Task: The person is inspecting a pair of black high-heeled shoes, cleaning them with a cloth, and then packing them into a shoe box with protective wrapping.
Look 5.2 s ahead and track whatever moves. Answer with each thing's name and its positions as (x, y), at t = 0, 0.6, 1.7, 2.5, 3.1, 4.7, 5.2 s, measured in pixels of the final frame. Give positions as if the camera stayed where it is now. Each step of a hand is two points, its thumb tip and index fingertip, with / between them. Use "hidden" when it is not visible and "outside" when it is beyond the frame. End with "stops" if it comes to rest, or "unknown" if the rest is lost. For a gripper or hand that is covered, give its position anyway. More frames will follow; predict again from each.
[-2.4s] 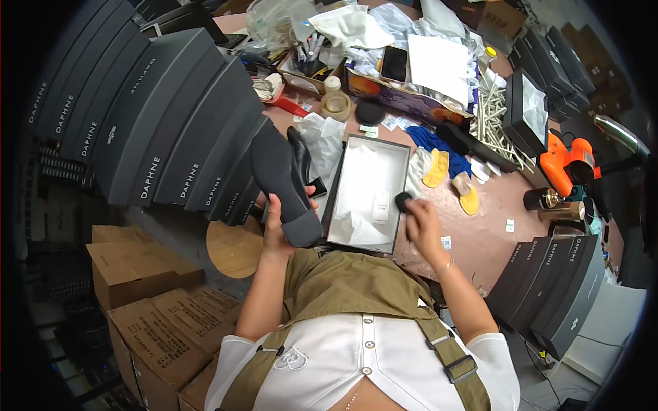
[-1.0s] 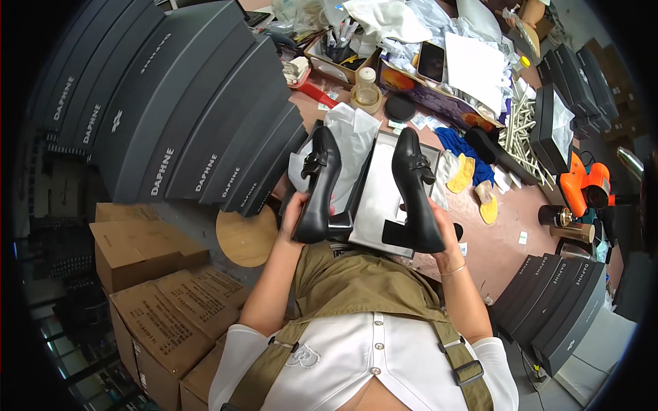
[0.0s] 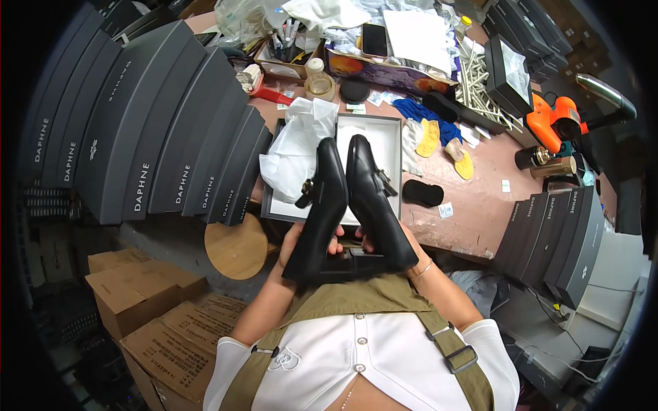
black high-heeled loafer: (320, 214) (291, 189) (357, 155) (408, 178) (373, 201) (360, 173) (278, 139)
black high-heeled loafer: (376, 208) (348, 195) (466, 211) (466, 204) stops
white protective shoe bag: (296, 149) (296, 149) (296, 149) (303, 153) (326, 139) (356, 175) (290, 130)
left hand: (304, 219)/(335, 224) (280, 193)/(303, 191) (351, 176)/(339, 153) (324, 104)/(312, 118) (332, 185)/(319, 184) (336, 275)/(349, 258) (305, 185)/(299, 166)
right hand: (377, 222)/(358, 219) (352, 207)/(338, 198) (471, 208)/(481, 202) (423, 215)/(399, 200) (403, 224)/(384, 210) (344, 183)/(352, 160) (372, 197)/(392, 172)

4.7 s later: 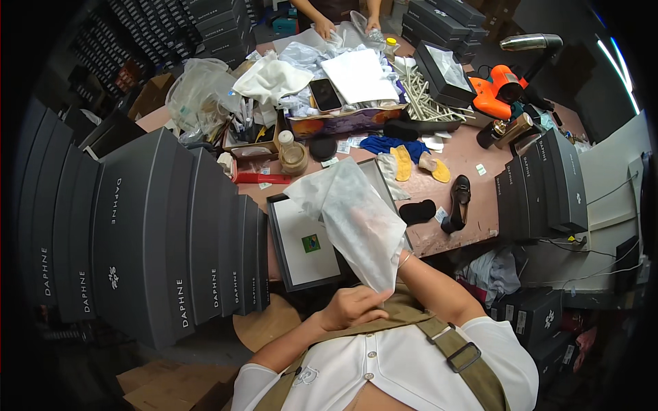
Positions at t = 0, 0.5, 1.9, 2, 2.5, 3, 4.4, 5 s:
black high-heeled loafer: (362, 218) (281, 216) (451, 220) (451, 231) (355, 232) (354, 230) hidden hidden
black high-heeled loafer: (458, 203) (458, 203) (458, 203) (458, 203) (458, 203) (458, 203) (460, 193) (414, 244)
white protective shoe bag: (360, 221) (288, 202) (446, 225) (448, 236) (360, 235) (354, 230) hidden hidden
white protective shoe bag: hidden hidden (298, 228) (298, 228) (298, 228) (298, 228) (333, 202) (354, 185)
gray shoe box with white interior: (374, 195) (374, 195) (360, 213) stops
left hand: (383, 310)/(389, 292) (322, 248)/(309, 233) (369, 229)/(381, 221) (371, 227)/(381, 219) (376, 217)/(375, 218) (320, 236)/(306, 200) (315, 227)/(302, 215) (369, 175)/(354, 186)
right hand: (352, 232)/(350, 209) (387, 234)/(391, 206) (460, 232)/(441, 225) (466, 242)/(445, 238) (355, 243)/(365, 223) (369, 247)/(369, 219) (437, 208)/(460, 184) (454, 266)/(433, 248)

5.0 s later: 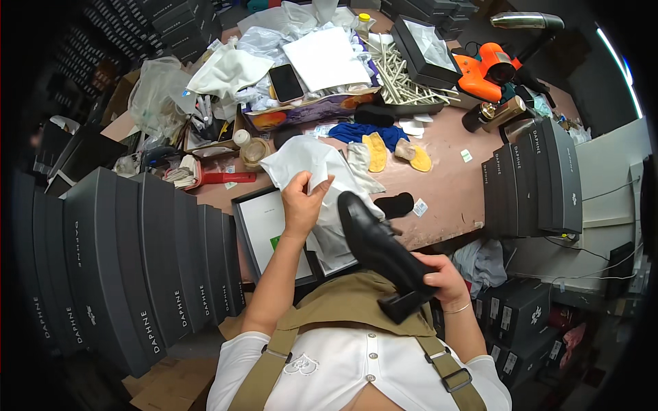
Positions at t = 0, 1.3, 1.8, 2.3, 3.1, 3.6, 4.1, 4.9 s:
black high-heeled loafer: (382, 252) (327, 249) (319, 254) (326, 218) (296, 219) (303, 264) (402, 254) (312, 204)
white protective shoe bag: (317, 185) (319, 187) (303, 195) (339, 199) (310, 215) (319, 253) (414, 256) (326, 211)
left hand: (330, 177)/(315, 188) (323, 237)/(324, 225) (329, 247)/(325, 241) (361, 282)/(374, 270) (287, 235)/(308, 223) (275, 275)/(251, 208) (369, 238)/(365, 204) (328, 238)/(334, 227)
right hand: (425, 281)/(404, 257) (376, 241)/(366, 218) (374, 225)/(353, 212) (364, 233)/(356, 221) (308, 262)/(304, 242) (395, 211)/(362, 207) (429, 238)/(403, 232) (331, 206)/(318, 183)

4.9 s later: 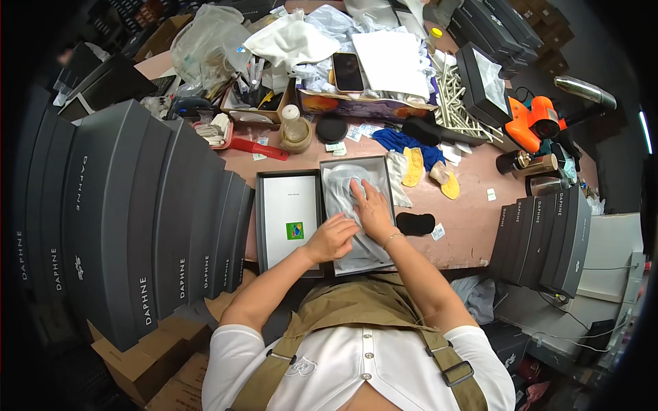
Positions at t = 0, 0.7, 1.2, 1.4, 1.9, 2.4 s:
white protective shoe bag: (352, 211) (387, 240) hidden hidden hidden hidden
gray shoe box with white interior: (358, 214) (394, 246) (371, 226) (372, 228) (577, 257) (581, 233)
gray DAPHNE shoe box lid: (290, 221) (349, 230) (367, 216) (369, 217) (592, 251) (592, 234)
left hand: (349, 238)/(358, 229) (314, 275)/(323, 260) (319, 213)/(319, 211) (317, 213)/(321, 216) (459, 265)/(475, 239) (392, 265)/(397, 242)
right hand: (357, 207)/(353, 182) (391, 225)/(389, 209) (373, 204)/(381, 205) (377, 215)/(382, 201) (604, 283)/(599, 269) (603, 263)/(602, 265)

